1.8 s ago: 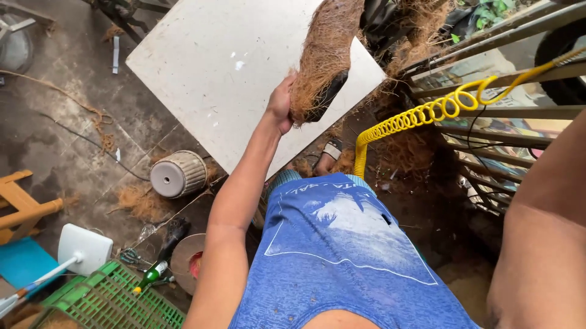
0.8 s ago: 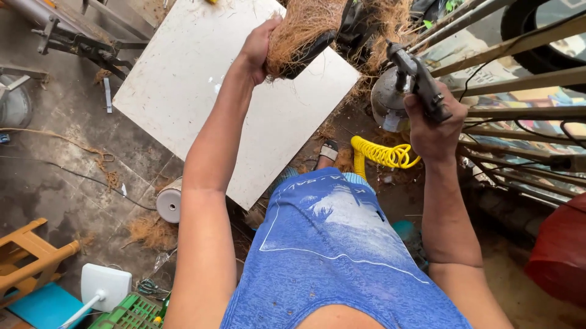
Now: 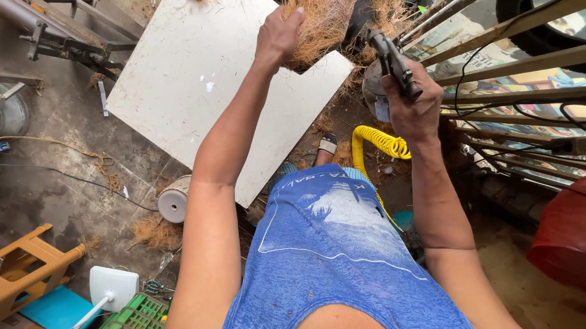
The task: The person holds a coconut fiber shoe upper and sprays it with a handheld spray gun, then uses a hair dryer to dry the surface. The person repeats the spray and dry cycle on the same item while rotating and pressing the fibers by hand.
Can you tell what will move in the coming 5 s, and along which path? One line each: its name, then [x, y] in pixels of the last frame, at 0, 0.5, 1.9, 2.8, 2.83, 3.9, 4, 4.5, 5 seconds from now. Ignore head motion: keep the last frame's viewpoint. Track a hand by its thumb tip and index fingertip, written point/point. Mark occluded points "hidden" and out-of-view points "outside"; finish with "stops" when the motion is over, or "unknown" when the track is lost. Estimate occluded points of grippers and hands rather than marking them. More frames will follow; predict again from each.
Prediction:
coconut fiber shoe: [320, 23] [326, 26] [324, 42] [321, 55] [321, 55] [325, 65] [327, 62] [316, 60] [308, 57]
metal spray gun with yellow hose: [388, 71] [384, 79] [389, 82] [382, 97] [382, 97] [396, 96] [397, 97] [377, 120] [366, 127]
left hand: [301, 11]/[282, 7] [304, 21]/[297, 18] [293, 60]/[286, 45] [294, 51]/[293, 58] [294, 51]/[294, 60] [307, 72]/[332, 80] [307, 69]/[333, 77] [308, 68]/[330, 66] [300, 70]/[300, 73]
right hand: [381, 80]/[389, 63] [375, 85]/[381, 73] [385, 89]/[392, 88] [374, 106]/[376, 92] [374, 105]/[378, 91] [401, 103]/[397, 109] [399, 104]/[395, 108] [376, 126]/[379, 115] [360, 134]/[361, 127]

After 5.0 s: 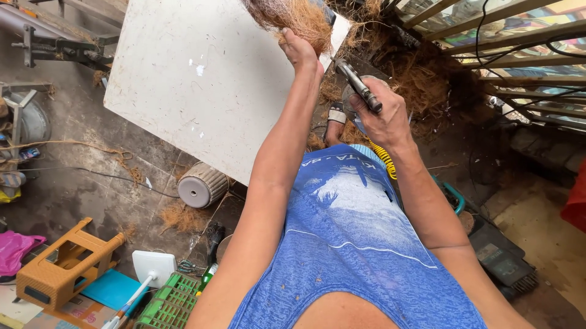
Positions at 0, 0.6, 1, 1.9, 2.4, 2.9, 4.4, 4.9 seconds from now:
coconut fiber shoe: [293, 16] [291, 22] [290, 29] [274, 33] [265, 29] [268, 26] [302, 14] [325, 22]
metal spray gun with yellow hose: [358, 90] [334, 58] [330, 53] [336, 92] [361, 82] outside [405, 22] [425, 4]
left hand: [285, 33]/[287, 37] [281, 38]/[281, 42] [277, 44]/[280, 42] [264, 37]/[284, 31] [258, 44]/[279, 34] [257, 46]/[281, 34] [271, 44]/[301, 38] [286, 48]/[300, 43]
right hand: [350, 99]/[354, 90] [326, 70]/[333, 64] [324, 61]/[332, 56] [329, 102]/[334, 87] [356, 84]/[364, 70] outside [405, 30]/[413, 14] [428, 11]/outside

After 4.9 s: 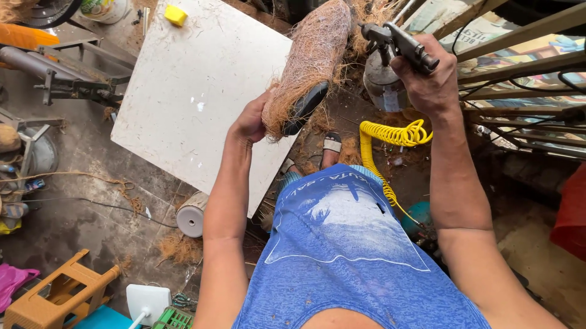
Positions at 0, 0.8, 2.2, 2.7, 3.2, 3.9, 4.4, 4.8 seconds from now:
coconut fiber shoe: [311, 69] [300, 67] [331, 55] [343, 61] [314, 75] [228, 141] [212, 151] [215, 147]
metal spray gun with yellow hose: [390, 57] [376, 74] hidden hidden hidden hidden hidden hidden
black hair dryer: hidden hidden hidden hidden hidden [239, 119] [204, 147] [202, 144]
left hand: [277, 91]/[290, 85] [282, 85]/[269, 78] [298, 104]/[309, 94] [307, 109]/[320, 98] [286, 118]/[302, 114] [222, 160]/[236, 150] [217, 168]/[230, 162] [216, 165]/[231, 158]
right hand: [392, 62]/[403, 47] [378, 76]/[383, 65] unknown

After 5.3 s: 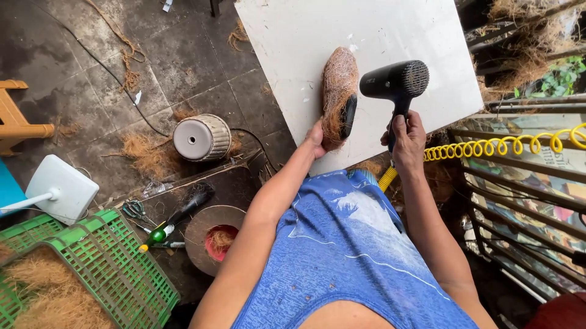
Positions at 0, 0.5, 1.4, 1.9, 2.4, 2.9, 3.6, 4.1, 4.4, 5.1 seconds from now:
black hair dryer: [396, 82] [395, 84] [393, 86] [400, 85] [398, 81] [389, 83] [384, 88] [381, 80] [384, 77] [390, 90]
left hand: [322, 113]/[335, 125] [321, 106]/[327, 118] [288, 127]/[283, 128] [320, 119]/[313, 113] [320, 115]/[316, 111] [321, 116]/[315, 111] [320, 113]/[312, 106] [314, 111]/[309, 105] [314, 109]/[309, 103] [308, 113]/[303, 105]
right hand: [400, 115]/[395, 115] [401, 115]/[395, 116] [399, 117]/[395, 116] [403, 115]/[397, 117] [401, 111]/[395, 114] [394, 112]/[390, 112] [389, 117]/[385, 118] [386, 111]/[382, 111] [388, 108]/[384, 109] [393, 116]/[388, 118]

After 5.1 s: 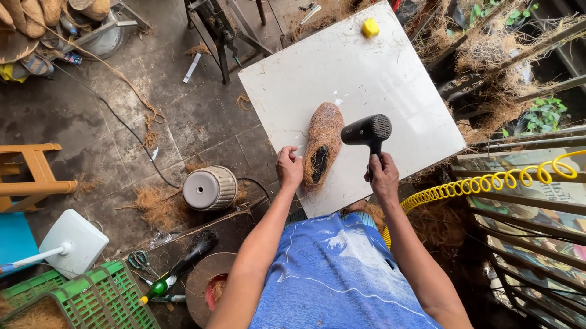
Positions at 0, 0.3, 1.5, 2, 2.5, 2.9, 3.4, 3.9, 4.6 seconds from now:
black hair dryer: [368, 131] [357, 122] [356, 97] [347, 96] [342, 112] [362, 128] [365, 148] [353, 160] [322, 139]
left hand: [300, 156]/[296, 149] [309, 153]/[303, 147] [301, 152]/[302, 154] [295, 152]/[298, 154] [296, 151]/[300, 151] [318, 165]/[307, 155] [309, 161]/[301, 157] [294, 167]/[299, 169] [292, 164]/[294, 166]
right hand: [374, 153]/[371, 156] [365, 147]/[362, 151] [360, 119]/[359, 125] [352, 115]/[352, 121] [351, 132]/[351, 137] [369, 149]/[367, 153] [372, 169]/[369, 172] [360, 183]/[357, 184] [331, 163]/[333, 160]

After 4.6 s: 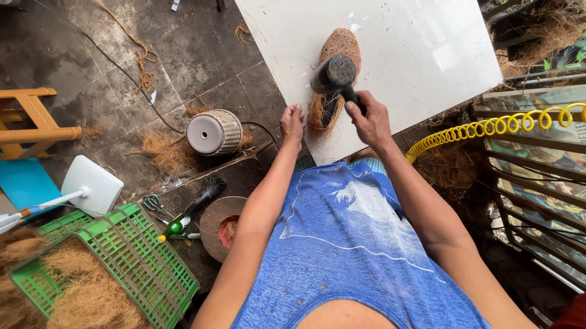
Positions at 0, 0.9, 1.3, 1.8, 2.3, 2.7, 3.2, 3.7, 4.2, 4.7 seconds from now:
black hair dryer: [335, 75] [387, 21] [358, 34] [372, 54] [368, 26] [387, 46] [339, 58] [344, 33] [381, 36] [347, 52]
left hand: [299, 106]/[302, 108] [299, 97]/[302, 109] [299, 95]/[305, 102] [298, 94]/[305, 100] [299, 92]/[308, 98] [300, 93]/[309, 98] [308, 99]/[312, 96] [305, 97]/[312, 95] [303, 94]/[308, 93] [308, 100]/[306, 89]
right hand: [345, 104]/[347, 101] [389, 53]/[389, 60] [369, 62]/[369, 65] [380, 79]/[379, 83] [376, 55]/[375, 61] [393, 72]/[391, 77] [350, 83]/[352, 85] [353, 62]/[355, 65] [386, 64]/[385, 70] [358, 80]/[359, 82]

